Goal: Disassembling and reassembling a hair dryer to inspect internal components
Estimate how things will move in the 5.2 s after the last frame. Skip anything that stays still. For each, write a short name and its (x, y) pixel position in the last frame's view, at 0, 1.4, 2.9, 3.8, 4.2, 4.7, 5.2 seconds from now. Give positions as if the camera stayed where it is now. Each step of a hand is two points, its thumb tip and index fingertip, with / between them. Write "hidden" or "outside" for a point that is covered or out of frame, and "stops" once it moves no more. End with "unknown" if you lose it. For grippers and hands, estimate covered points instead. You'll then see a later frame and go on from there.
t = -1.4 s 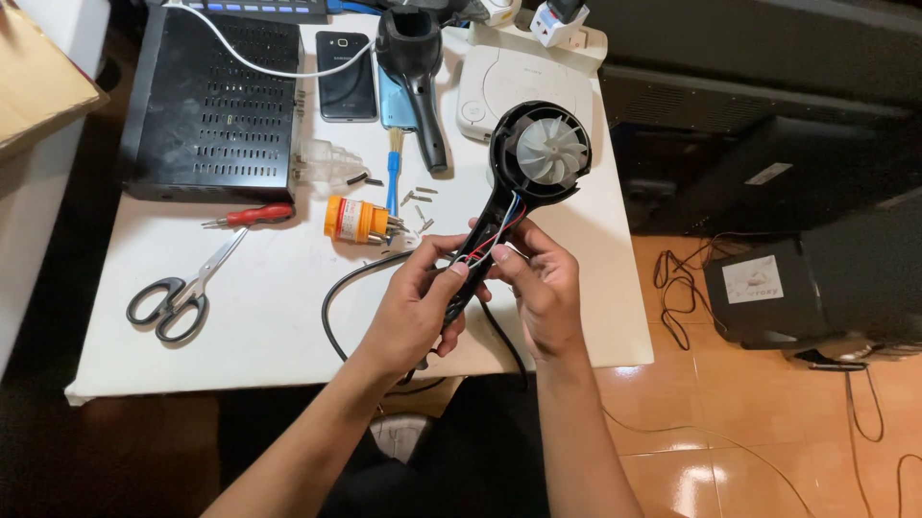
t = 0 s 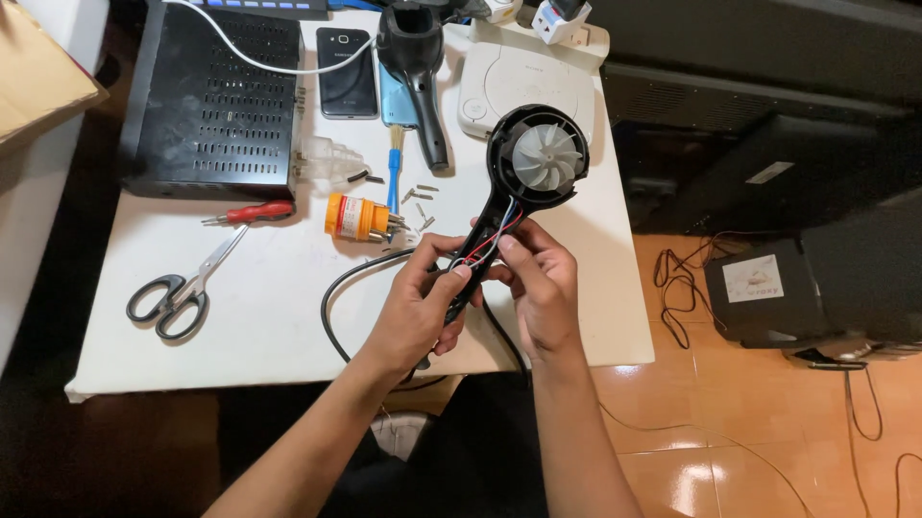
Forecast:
black hair dryer body with fan and cord: (514, 199) (518, 202) (535, 198) (564, 188) (572, 195) (549, 200) (550, 210)
left hand: (461, 268)/(473, 244) (469, 277)/(474, 248) (486, 275)/(492, 243) (420, 224)/(449, 213) (364, 199)/(383, 184) (446, 150)/(441, 132) (432, 125)/(422, 89)
right hand: (497, 239)/(486, 217) (501, 248)/(491, 216) (501, 240)/(507, 224) (523, 267)/(529, 205) (534, 277)/(545, 210) (516, 276)/(524, 218) (514, 279)/(521, 229)

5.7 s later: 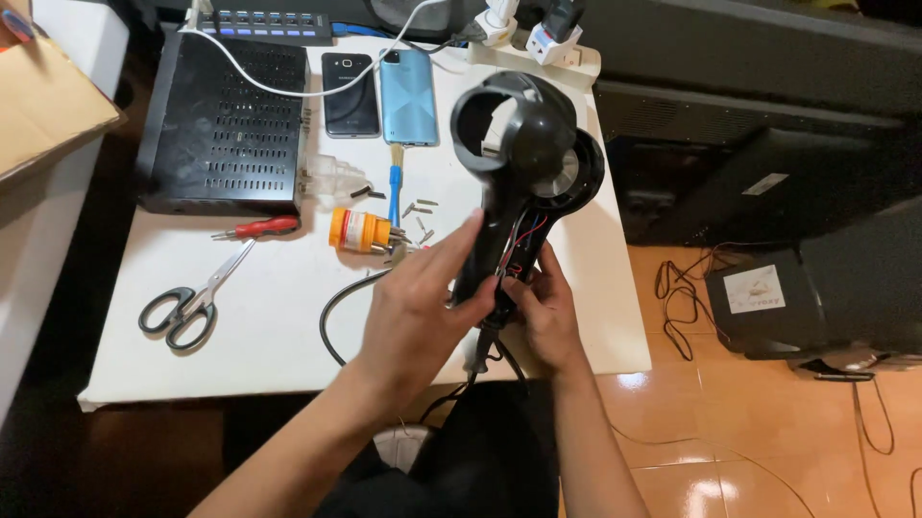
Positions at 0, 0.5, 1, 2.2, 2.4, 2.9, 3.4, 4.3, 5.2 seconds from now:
black hair dryer body with fan and cord: (545, 213) (556, 209) (548, 203) (555, 188) (543, 199) (524, 169) (523, 161) (529, 213) (545, 216)
black hair dryer rear cover: (510, 167) (533, 191) (506, 193) (505, 189) (499, 199) (471, 198) (462, 177) (474, 211) (487, 220)
left hand: (489, 276)/(476, 210) (506, 288)/(508, 235) (495, 294)/(483, 235) (500, 294)/(490, 257) (506, 310)/(486, 271) (533, 255)/(526, 227) (516, 238)/(504, 239) (507, 280)/(492, 283) (509, 300)/(499, 298)
right hand: (507, 280)/(513, 239) (503, 282)/(513, 227) (507, 293)/(509, 228) (485, 306)/(511, 229) (473, 324)/(520, 227) (468, 315)/(513, 233) (491, 265)/(576, 206) (447, 243)/(512, 136) (470, 250)/(526, 143)

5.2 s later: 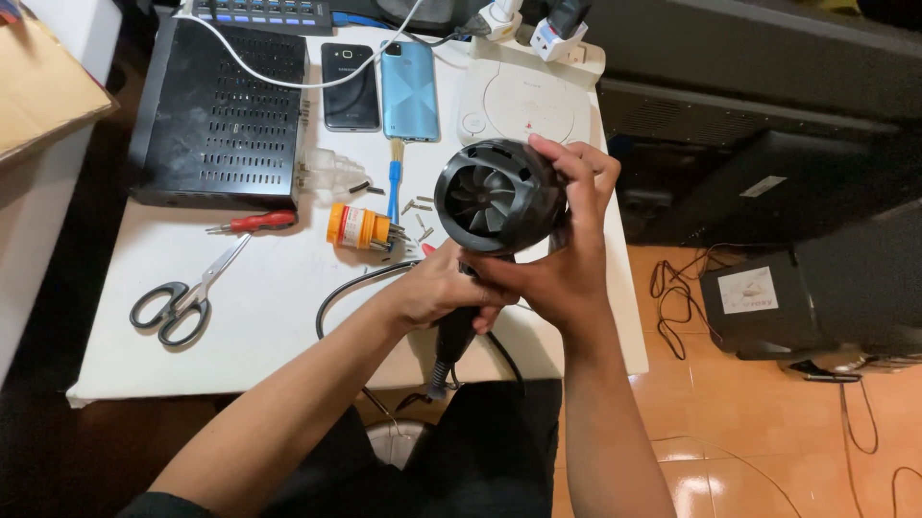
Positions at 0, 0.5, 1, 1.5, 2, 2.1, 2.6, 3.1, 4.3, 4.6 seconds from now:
black hair dryer body with fan and cord: (547, 219) (418, 129) (518, 183) (541, 193) (555, 169) (555, 163) (534, 147) (511, 159) (449, 178) (472, 195)
black hair dryer rear cover: (490, 224) (335, 125) (459, 224) (494, 217) (490, 184) (493, 169) (458, 150) (424, 160) (532, 186) (564, 215)
left hand: (508, 303)/(498, 300) (425, 209)/(424, 208) (510, 264)/(509, 260) (527, 280)/(527, 246) (517, 258)/(518, 234) (521, 266)/(520, 242) (500, 242)/(500, 204) (501, 226)/(500, 220) (464, 274)/(474, 265) (471, 294)/(483, 293)
right hand: (471, 252)/(531, 145) (619, 216)/(636, 181) (450, 323)/(482, 233) (473, 301)/(496, 238) (473, 277)/(518, 228) (483, 273)/(539, 220) (470, 277)/(530, 224) (453, 300)/(500, 246) (465, 240)/(508, 196) (461, 239)/(592, 167)

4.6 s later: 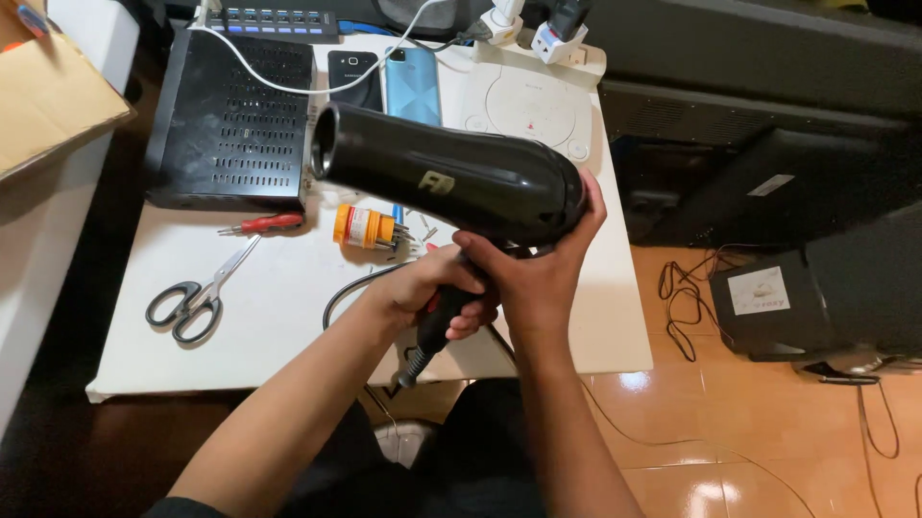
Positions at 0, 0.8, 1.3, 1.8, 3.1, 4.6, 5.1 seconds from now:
black hair dryer body with fan and cord: (475, 194) (475, 212) (494, 216) (506, 196) (492, 194) (485, 188) (502, 185)
black hair dryer rear cover: (565, 213) (559, 241) (580, 244) (579, 218) (559, 211) (552, 193) (568, 190)
left hand: (476, 291)/(487, 291) (491, 311)/(480, 305) (517, 303)/(502, 307) (518, 188)/(508, 188) (523, 177)/(517, 210) (471, 179)/(535, 251) (545, 238)/(541, 265)
right hand: (464, 236)/(591, 165) (488, 263)/(575, 184) (524, 266)/(562, 181) (532, 217)/(567, 159) (589, 167)/(550, 159) (520, 254)/(478, 275) (532, 265)/(493, 280)

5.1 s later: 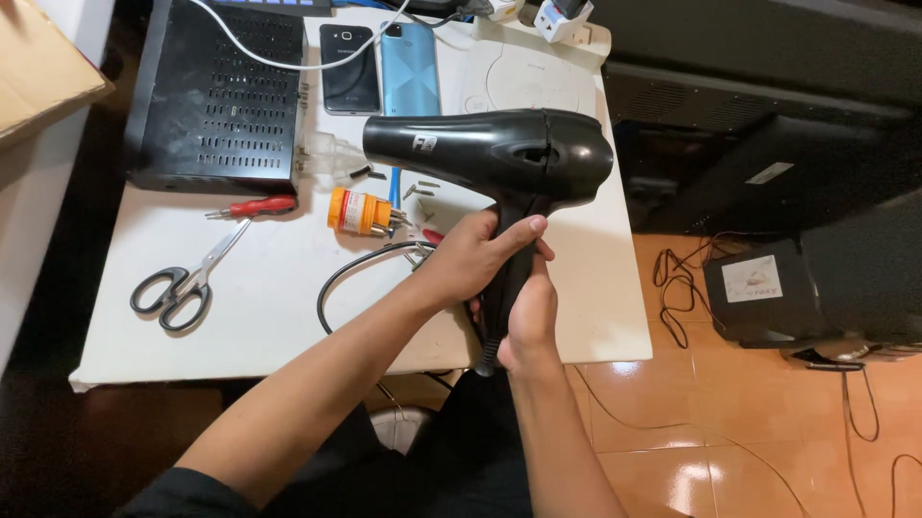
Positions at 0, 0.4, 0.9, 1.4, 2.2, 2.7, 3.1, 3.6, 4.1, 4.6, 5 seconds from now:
black hair dryer body with fan and cord: (504, 167) (512, 175) (509, 173) (510, 162) (515, 171) (482, 178) (517, 173) (498, 176) stops
black hair dryer rear cover: (573, 173) (578, 180) (575, 178) (566, 181) (435, 166) (499, 159) (591, 195) (566, 196) (562, 194) (562, 196) (554, 198)
left hand: (548, 224)/(544, 251) (539, 256)/(527, 257) (543, 248)/(518, 251) (547, 246)/(538, 232) (493, 257)/(497, 241) (483, 210)/(510, 212) (542, 252)/(507, 228) (529, 173)/(499, 191) (529, 166)/(499, 195) (526, 171)/(497, 201) (511, 204)/(475, 191)
right hand: (534, 251)/(493, 267) (531, 248)/(488, 264) (532, 238)/(490, 246) (542, 245)/(505, 246) (571, 213)/(624, 177) (625, 221)/(619, 198) (558, 188)/(616, 150) (541, 173)/(572, 158) (534, 176)/(565, 158) (528, 177)/(558, 162) (523, 177)/(561, 165)

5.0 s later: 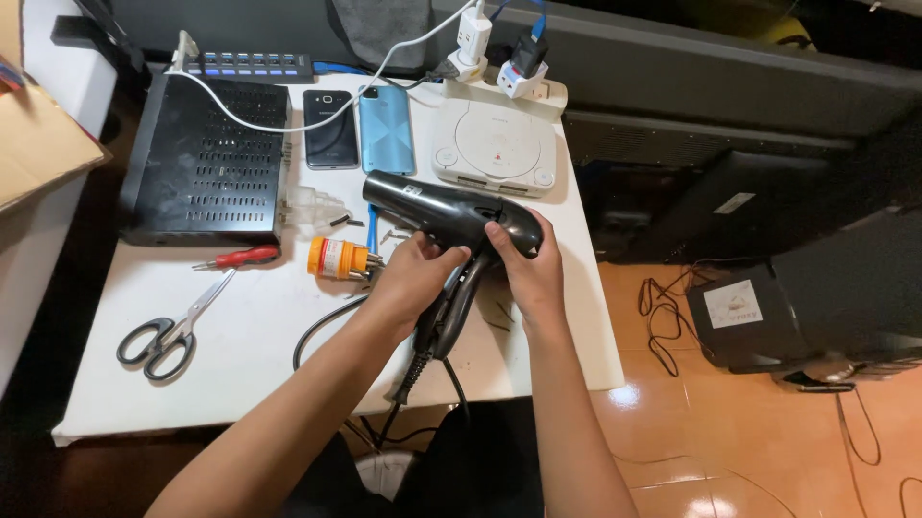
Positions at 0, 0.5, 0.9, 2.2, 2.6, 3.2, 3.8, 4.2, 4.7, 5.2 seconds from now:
left hand: (474, 246)/(445, 235) (373, 272)/(354, 225) (476, 510)/(510, 394) unknown
right hand: (486, 221)/(523, 208) (489, 269)/(512, 248) (510, 426)/(530, 321) unknown

